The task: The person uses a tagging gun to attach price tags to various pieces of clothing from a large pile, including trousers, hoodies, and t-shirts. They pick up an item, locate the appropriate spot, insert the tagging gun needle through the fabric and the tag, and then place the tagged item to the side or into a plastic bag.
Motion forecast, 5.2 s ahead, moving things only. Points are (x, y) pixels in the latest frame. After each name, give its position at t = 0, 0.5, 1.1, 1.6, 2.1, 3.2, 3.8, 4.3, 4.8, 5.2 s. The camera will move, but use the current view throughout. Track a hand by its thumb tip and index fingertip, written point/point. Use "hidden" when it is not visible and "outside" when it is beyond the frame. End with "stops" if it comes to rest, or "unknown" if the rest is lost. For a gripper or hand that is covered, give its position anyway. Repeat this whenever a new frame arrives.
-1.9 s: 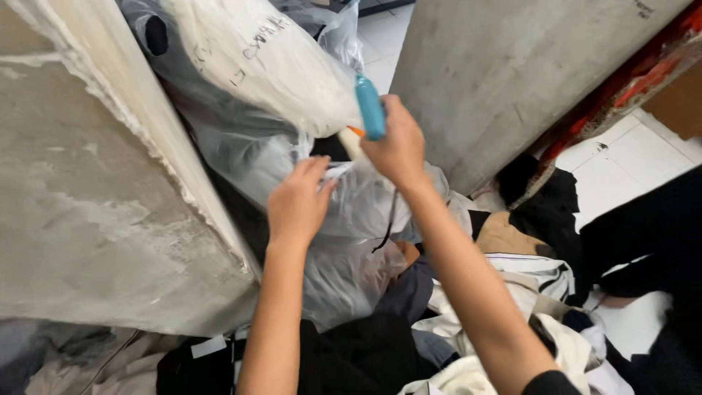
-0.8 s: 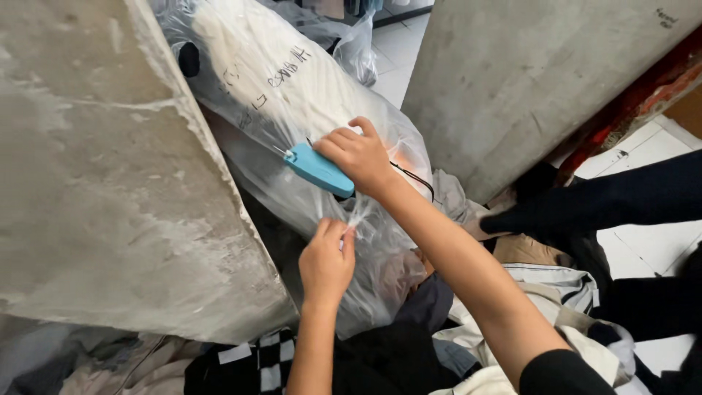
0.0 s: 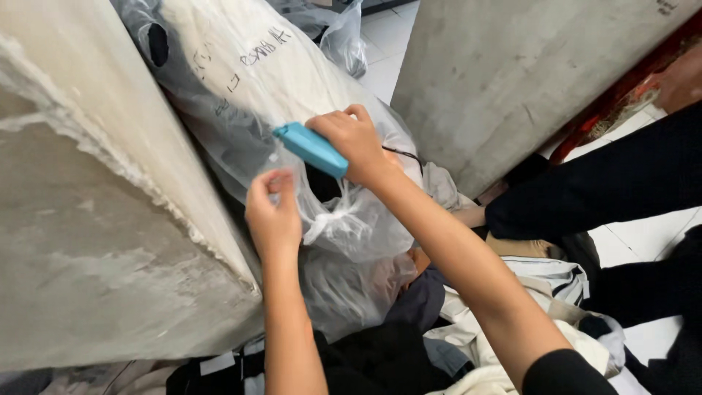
blue tagging gun: (311, 150) (262, 152) (278, 106) (340, 183) (337, 171) (341, 187) (353, 217) (351, 223) (348, 218) (365, 249)
clear plastic bag with handwriting: (287, 121) (290, 119) (287, 128) (290, 130) (299, 137) (307, 129) (319, 167) (304, 175) (309, 181) (317, 198)
small white price tags: hidden hidden hidden (271, 163) (260, 144) hidden hidden hidden (323, 285) (291, 295)
left hand: (294, 174)/(281, 174) (287, 198)/(286, 204) (294, 215)/(294, 224) (296, 148)/(273, 145) (279, 134)/(276, 133) (236, 106)/(238, 102) (278, 245)/(288, 252) (300, 292)/(306, 286) (335, 271)/(308, 250) (302, 264)/(293, 246)
right hand: (315, 139)/(309, 127) (277, 147)/(268, 127) (286, 120)/(283, 108) (319, 189)/(312, 172) (319, 175)/(307, 174) (329, 193)/(324, 190) (349, 226)/(344, 221) (348, 236)/(338, 230) (339, 229)/(333, 220) (339, 262)/(340, 247)

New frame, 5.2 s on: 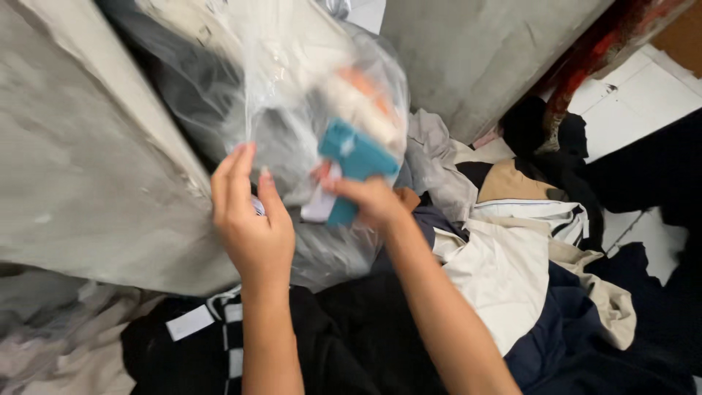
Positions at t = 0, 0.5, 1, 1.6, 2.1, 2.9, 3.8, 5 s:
blue tagging gun: (349, 167) (367, 74) (335, 18) (357, 91) (370, 89) (288, 48) (274, 45) (292, 158)
clear plastic bag with handwriting: (285, 93) (264, 68) (251, 56) (243, 33) (254, 20) (246, 34) (241, 40) (281, 69)
small white price tags: (258, 206) (263, 174) (267, 148) (236, 111) (259, 120) (294, 133) hidden hidden
left hand: (269, 170)/(255, 146) (260, 134)/(259, 126) (277, 146)/(270, 139) (253, 86)/(258, 91) (289, 58)/(284, 64) (300, 108)/(299, 86) (269, 54)/(281, 72) (240, 145)/(243, 163)
right hand: (319, 182)/(319, 167) (323, 100)/(349, 81) (340, 36)/(348, 3) (334, 102)/(321, 92) (349, 94)/(336, 82) (296, 79)/(303, 45) (303, 31)/(298, 25) (282, 185)/(281, 164)

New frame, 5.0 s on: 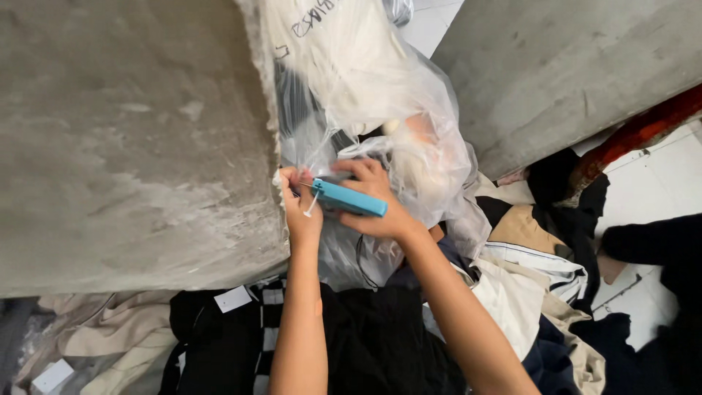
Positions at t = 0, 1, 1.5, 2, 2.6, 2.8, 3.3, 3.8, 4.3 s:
blue tagging gun: (349, 197) (330, 174) (354, 160) (392, 195) (481, 113) (501, 90) (455, 118) (496, 141) (411, 237)
clear plastic bag with handwriting: (356, 115) (346, 103) (343, 81) (362, 103) (357, 101) (340, 105) (344, 119) (346, 116) (347, 113)
small white price tags: hidden (315, 209) (326, 217) (343, 229) (389, 164) hidden hidden hidden hidden
left hand: (303, 170)/(301, 185) (285, 159)/(298, 172) (280, 153)/(282, 160) (336, 184)/(343, 196) (417, 155)/(415, 152) (376, 110)/(363, 92) (375, 199)/(357, 204) (370, 206)/(363, 182) (371, 243)/(361, 234)
right hand: (335, 220)/(337, 201) (327, 197)/(323, 181) (343, 182)/(342, 162) (379, 208)/(368, 191) (484, 108)/(475, 93) (495, 86)/(488, 70) (432, 108)/(442, 99) (478, 149)/(449, 111) (415, 257)/(410, 243)

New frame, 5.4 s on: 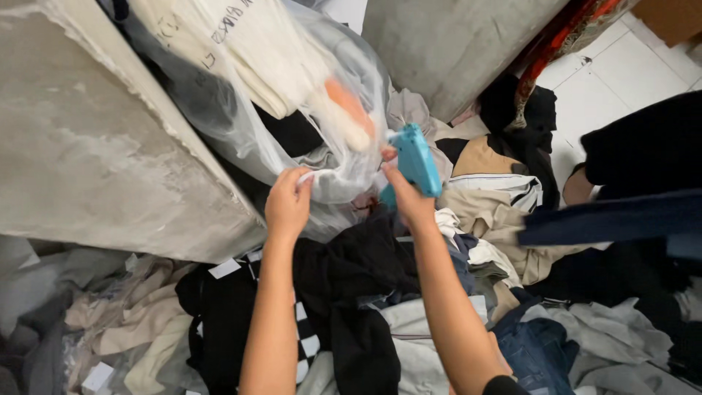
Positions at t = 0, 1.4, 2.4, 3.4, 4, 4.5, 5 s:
blue tagging gun: (415, 162) (386, 106) (370, 113) (487, 320) outside outside (490, 333)
clear plastic bag with handwriting: (269, 93) (270, 84) (264, 73) (279, 109) stops
small white price tags: hidden hidden hidden (368, 385) outside outside (421, 387)
long cream garment: (247, 46) (247, 46) (225, 20) (389, 299) outside outside (498, 325)
left hand: (310, 176)/(311, 171) (287, 108)/(284, 105) (293, 95)/(269, 83) (399, 392)/(388, 355) outside outside (435, 378)/(431, 359)
right hand: (375, 165)/(388, 156) (361, 119)/(382, 110) (342, 115)/(355, 108) (441, 325)/(436, 316) outside outside (484, 335)/(495, 333)

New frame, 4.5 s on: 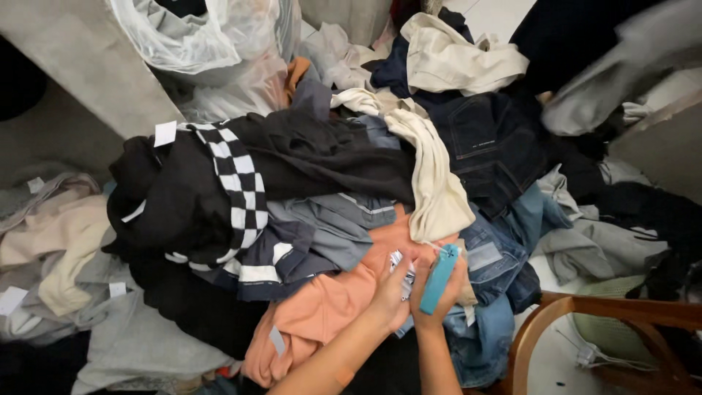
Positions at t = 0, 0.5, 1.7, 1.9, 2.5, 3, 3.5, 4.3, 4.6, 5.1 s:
blue tagging gun: (439, 279) (424, 185) (236, 20) outside outside (390, 65) (471, 268) (449, 327) (479, 278) outside
small white price tags: (401, 274) (366, 240) (209, 42) (179, 4) (175, 1) (291, 84) (397, 299) (401, 285) (345, 229) outside
long cream garment: (437, 181) (425, 166) (388, 325) stops
folded black garment: (181, 7) (181, 7) (181, 7) outside outside (283, 23) (367, 236) (376, 227) (372, 223) (293, 133)
left hand: (398, 247)/(410, 252) (376, 227)/(371, 216) (205, 11)/outside (197, 11)/outside (198, 11)/outside (299, 77)/(295, 61) (385, 304)/(398, 290) (388, 288)/(408, 272) (355, 238)/(366, 215) outside
right hand: (424, 254)/(441, 251) (419, 189)/(429, 184) (198, 35)/(205, 18) outside outside (335, 126)/(332, 121) (442, 266)/(451, 249) (417, 319)/(437, 295) (418, 295)/(432, 253) outside

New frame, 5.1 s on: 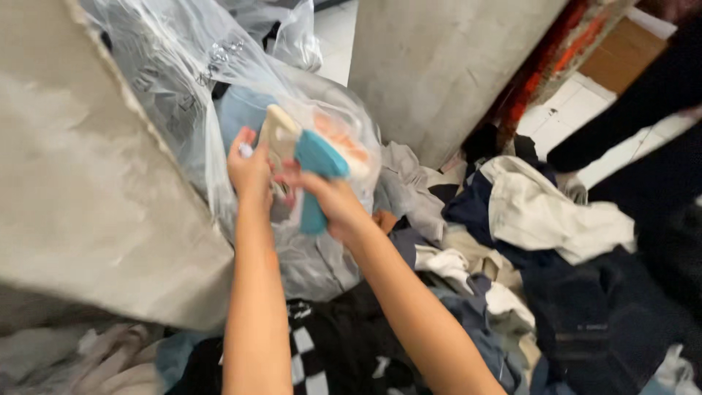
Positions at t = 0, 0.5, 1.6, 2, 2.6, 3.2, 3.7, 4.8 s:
blue tagging gun: (318, 173) (327, 136) (352, 160) hidden hidden outside outside outside
small white price tags: (246, 150) (276, 147) (266, 175) (260, 193) outside outside outside (285, 189)
folded orange and cream garments: (320, 143) (304, 143) (264, 171) (320, 146) (463, 341) outside outside outside
left hand: (268, 141)/(250, 129) (312, 152)/(289, 140) (287, 192)/(266, 168) (302, 165)/(253, 150) outside outside outside (258, 154)/(276, 159)
right hand: (282, 170)/(292, 163) (301, 155)/(321, 140) (338, 176)/(358, 161) (351, 196)/(366, 187) outside outside outside outside

